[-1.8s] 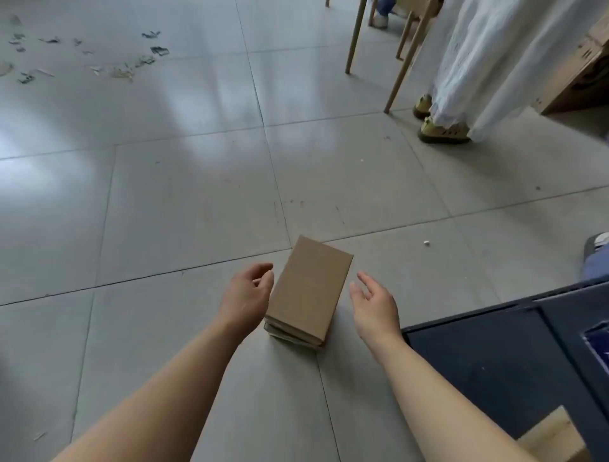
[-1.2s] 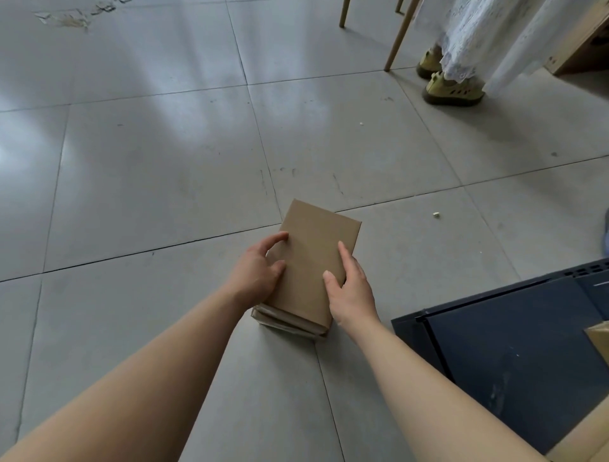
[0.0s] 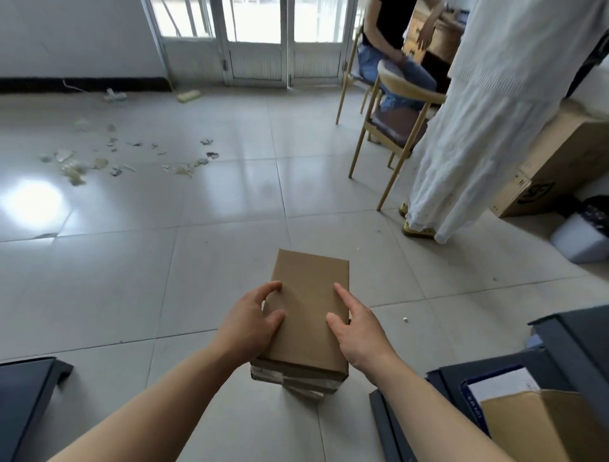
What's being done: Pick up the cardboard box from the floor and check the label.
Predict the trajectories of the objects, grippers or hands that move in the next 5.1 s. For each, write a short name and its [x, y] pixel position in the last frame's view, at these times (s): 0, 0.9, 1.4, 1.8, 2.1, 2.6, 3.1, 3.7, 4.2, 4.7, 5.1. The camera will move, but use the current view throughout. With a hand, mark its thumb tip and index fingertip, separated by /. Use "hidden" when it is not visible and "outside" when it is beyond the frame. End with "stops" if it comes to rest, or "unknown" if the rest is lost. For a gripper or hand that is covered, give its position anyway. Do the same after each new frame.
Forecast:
brown cardboard box with white shipping label: [305, 316] [225, 402] hidden hidden hidden hidden hidden hidden hidden hidden hidden
left hand: [282, 307]/[281, 277] [114, 450]/[68, 182] unknown
right hand: [328, 310]/[335, 278] [331, 357]/[329, 175] unknown

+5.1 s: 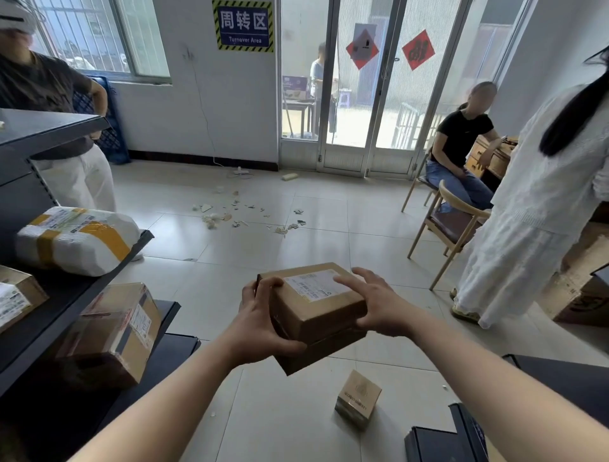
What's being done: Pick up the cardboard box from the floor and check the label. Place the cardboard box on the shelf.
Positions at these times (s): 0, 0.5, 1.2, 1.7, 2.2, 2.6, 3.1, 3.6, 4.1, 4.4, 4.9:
brown cardboard box with white shipping label: [313, 315] [336, 320] [339, 309] [329, 295] [317, 299] [318, 304] [321, 313] [318, 319] [293, 325] [264, 323] [177, 405]
left hand: [304, 348]/[286, 283] [301, 356]/[300, 283] [302, 317]/[301, 268] [317, 311]/[300, 263] [302, 304]/[283, 262] [294, 298]/[292, 269] [299, 316]/[290, 282] [296, 337]/[287, 292] [269, 343]/[257, 301] [247, 347]/[222, 307] [170, 456]/[111, 424]
right hand: [354, 321]/[333, 275] [370, 341]/[339, 266] [355, 334]/[349, 263] [336, 308]/[358, 259] [333, 291]/[345, 266] [339, 301]/[342, 276] [345, 308]/[339, 283] [343, 324]/[342, 290] [320, 330]/[317, 295] [290, 319]/[282, 289] [206, 378]/[177, 352]

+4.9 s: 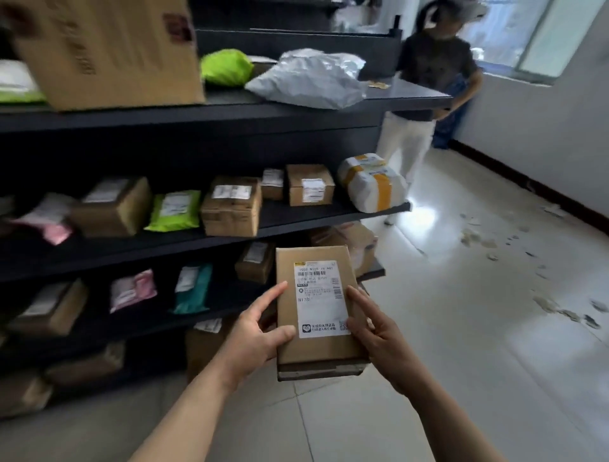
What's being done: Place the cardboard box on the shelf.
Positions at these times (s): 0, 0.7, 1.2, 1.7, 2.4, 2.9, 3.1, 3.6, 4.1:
brown cardboard box with white shipping label: [320, 311] [22, 382] outside hidden hidden hidden hidden hidden hidden
left hand: [296, 331]/[291, 282] outside outside unknown
right hand: [346, 317]/[345, 284] [72, 361]/[56, 321] outside unknown

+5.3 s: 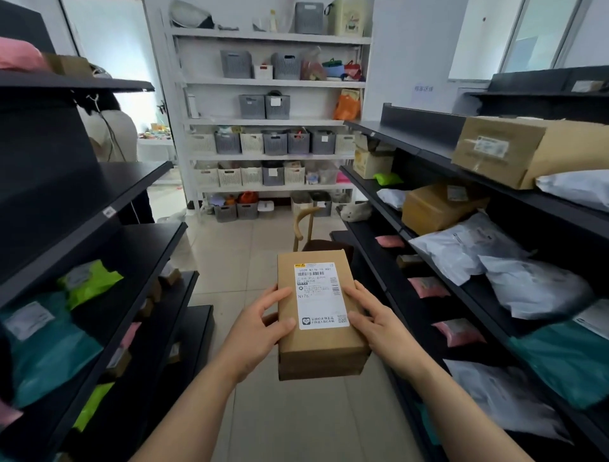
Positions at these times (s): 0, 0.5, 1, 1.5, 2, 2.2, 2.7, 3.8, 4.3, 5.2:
brown cardboard box with white shipping label: [321, 313] [308, 259] [315, 214] [306, 198] [294, 178] [296, 178] [313, 167] [320, 153] [326, 149] [338, 144]
left hand: [293, 317]/[290, 284] [288, 255]/[286, 235] [301, 208]/[298, 195] [293, 191]/[292, 180] [281, 171]/[283, 162] [284, 172]/[286, 164] [303, 161]/[304, 154] [313, 150]/[317, 145] [321, 147]/[325, 140] [336, 144]/[342, 139]
right hand: [346, 309]/[340, 278] [325, 248]/[321, 230] [329, 203]/[324, 191] [317, 190]/[314, 180] [301, 171]/[301, 162] [303, 172]/[303, 163] [320, 162]/[319, 153] [325, 150]/[328, 144] [330, 148]/[336, 144] [342, 145]/[349, 141]

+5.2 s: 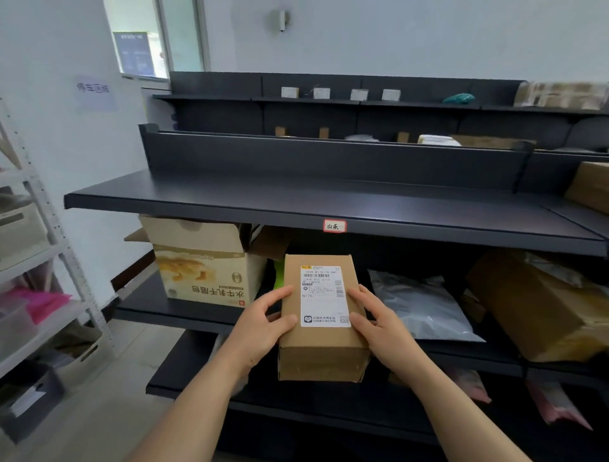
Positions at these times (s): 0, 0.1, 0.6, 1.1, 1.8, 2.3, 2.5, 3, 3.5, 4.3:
brown cardboard box with white shipping label: [323, 316] [312, 312] [287, 247] [329, 173] [339, 167] [341, 171] [340, 170] [320, 162] [320, 162] hidden
left hand: [295, 315]/[294, 282] [286, 309]/[286, 276] [263, 242]/[266, 212] [304, 161]/[304, 142] [322, 154]/[320, 145] [327, 154]/[324, 148] [326, 154]/[324, 149] [324, 138]/[327, 129] [372, 213]/[384, 205] outside
right hand: [350, 310]/[345, 280] [340, 307]/[338, 277] [325, 243]/[328, 216] [362, 161]/[363, 144] [364, 153]/[365, 147] [367, 153]/[366, 149] [367, 152]/[367, 149] [376, 157]/[386, 146] [421, 227]/[436, 206] unknown

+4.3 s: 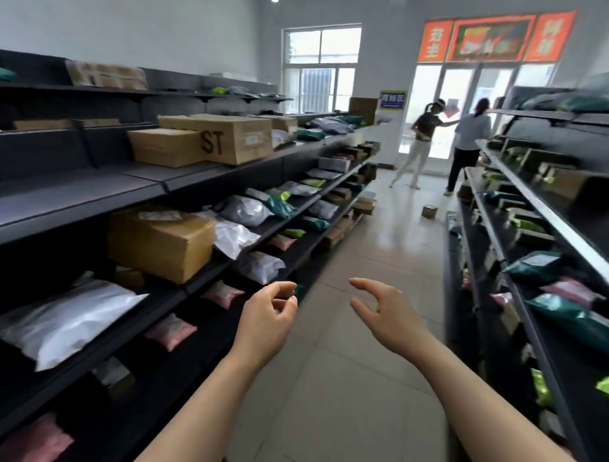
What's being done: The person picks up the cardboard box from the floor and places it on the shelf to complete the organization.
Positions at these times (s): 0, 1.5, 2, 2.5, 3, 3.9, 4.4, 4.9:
left hand: [294, 297]/[298, 286] [410, 200]/[413, 198] [425, 183]/[427, 182] [423, 174]/[425, 174] [419, 162]/[420, 161] [432, 155]/[433, 155] [427, 149]/[428, 149] [427, 151]/[428, 151]
right hand: [351, 297]/[349, 276] [442, 208]/[442, 204] [451, 187]/[451, 184] [445, 179]/[445, 177] [436, 168]/[437, 167] [447, 158]/[447, 158] [440, 152]/[441, 151] [440, 152]/[440, 152]

